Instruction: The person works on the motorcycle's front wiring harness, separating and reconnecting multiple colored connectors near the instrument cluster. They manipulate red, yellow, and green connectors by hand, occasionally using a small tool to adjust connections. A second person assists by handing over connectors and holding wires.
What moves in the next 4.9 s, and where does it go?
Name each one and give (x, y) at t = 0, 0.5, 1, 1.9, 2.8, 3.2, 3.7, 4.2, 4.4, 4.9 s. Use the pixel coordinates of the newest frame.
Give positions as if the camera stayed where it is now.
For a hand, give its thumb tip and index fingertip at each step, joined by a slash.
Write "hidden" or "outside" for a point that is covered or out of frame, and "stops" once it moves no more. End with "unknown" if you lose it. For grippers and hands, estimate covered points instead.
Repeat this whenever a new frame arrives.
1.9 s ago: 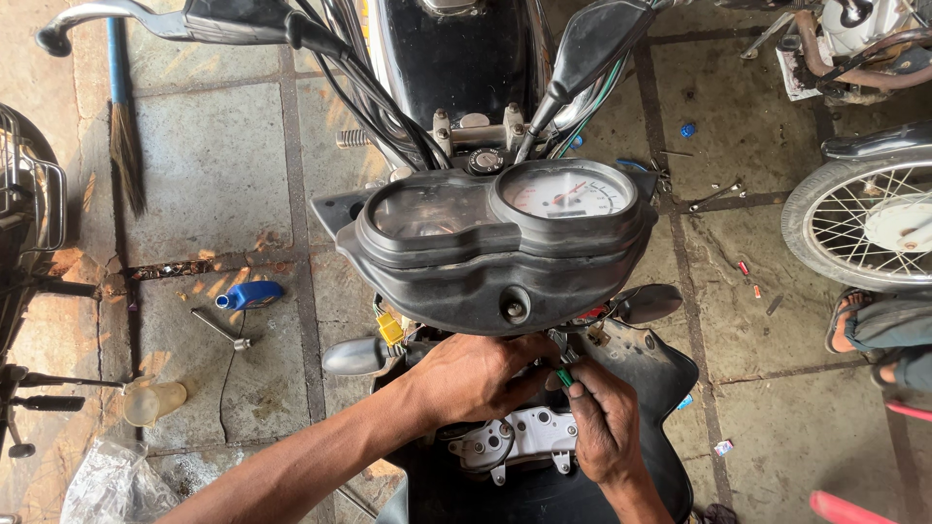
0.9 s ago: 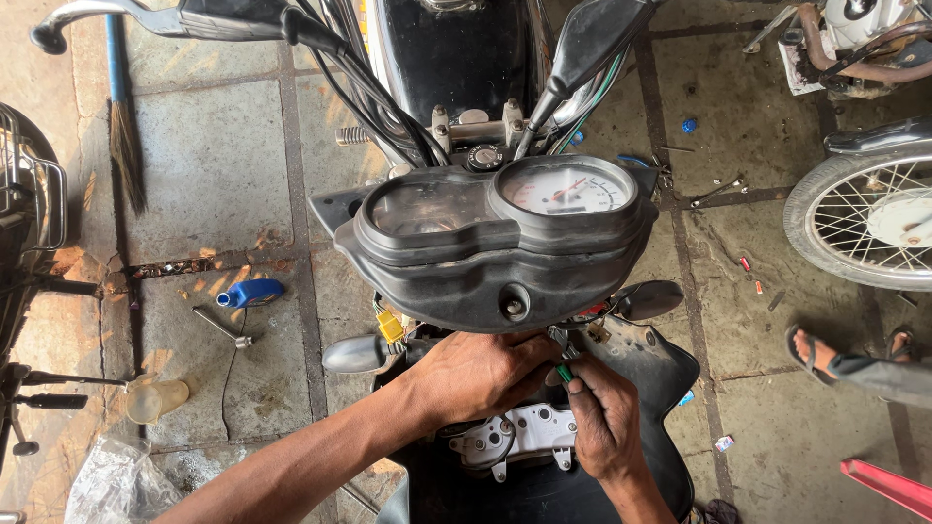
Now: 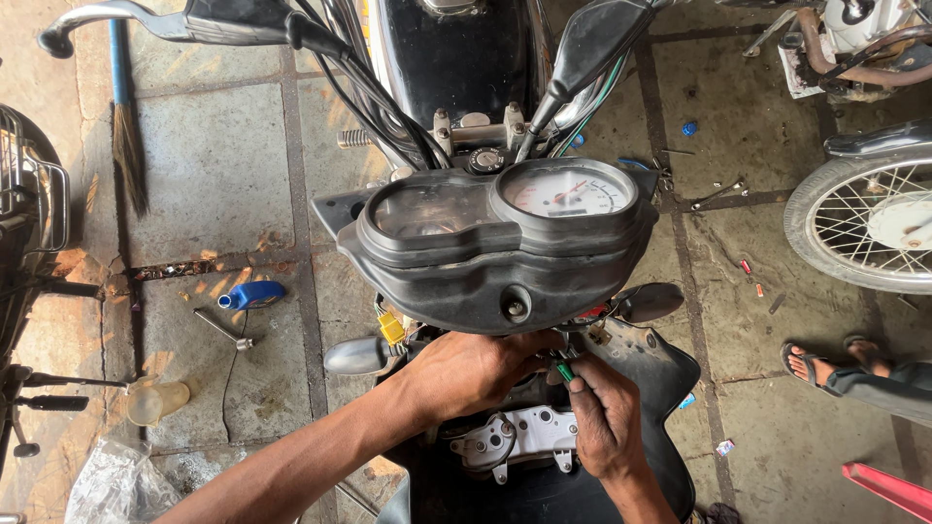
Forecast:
small green-handled screwdriver: (565, 373) (564, 373) (564, 373) (567, 345) (585, 316) (555, 274) (560, 282) stops
wiring harness with connectors: (559, 346) (559, 343) (558, 342) (521, 331) (524, 306) (512, 274) (518, 293) (523, 300) (524, 301) (527, 307)
left hand: (544, 369)/(556, 346) (544, 371)/(553, 351) (546, 375)/(556, 352) (538, 399)/(533, 401) (515, 330)/(521, 321) (532, 291)/(529, 287) (534, 371)/(543, 368) (528, 311)/(536, 314) (528, 312)/(536, 316) (527, 319)/(533, 320)
right hand: (575, 376)/(557, 382) (575, 377)/(555, 381) (574, 380)/(554, 380) (556, 355)/(547, 344) (573, 322)/(562, 319) (519, 258)/(519, 253) (534, 289)/(535, 293) (532, 288)/(526, 285) stops

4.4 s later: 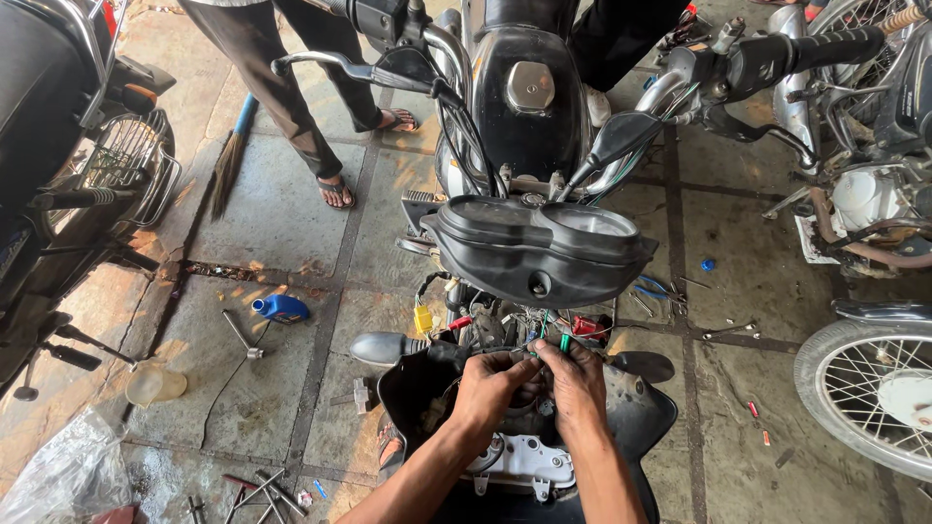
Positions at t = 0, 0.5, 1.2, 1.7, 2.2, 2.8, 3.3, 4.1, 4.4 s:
small green-handled screwdriver: (565, 344) (564, 346) (583, 360) (601, 408) (599, 437) (570, 448) (561, 451) stops
wiring harness with connectors: (530, 355) (531, 361) (545, 360) (581, 369) (573, 382) hidden hidden hidden hidden
left hand: (532, 364)/(538, 371) (529, 371)/(535, 373) (514, 377)/(552, 345) (555, 386)/(570, 384) (545, 412)/(564, 402) (548, 427)/(563, 416) (528, 434)/(559, 424) (533, 433)/(547, 424) (533, 433)/(546, 422)
right hand: (541, 344)/(536, 344) (540, 348)/(536, 346) (559, 359)/(559, 364) (573, 403)/(569, 412) (569, 426)/(562, 433) (571, 448)/(550, 445) (557, 451)/(552, 451) stops

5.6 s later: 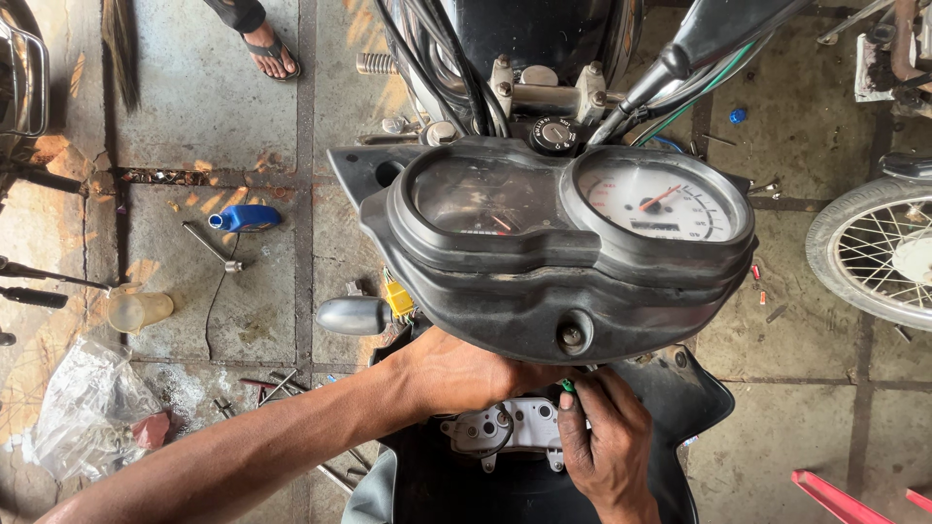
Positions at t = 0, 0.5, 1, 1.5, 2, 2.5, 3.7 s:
left hand: (536, 368)/(563, 358) (537, 375)/(563, 357) (545, 383)/(571, 364) (532, 378)/(545, 368) (539, 372)/(577, 358) (540, 371)/(565, 356) (541, 364)/(551, 351)

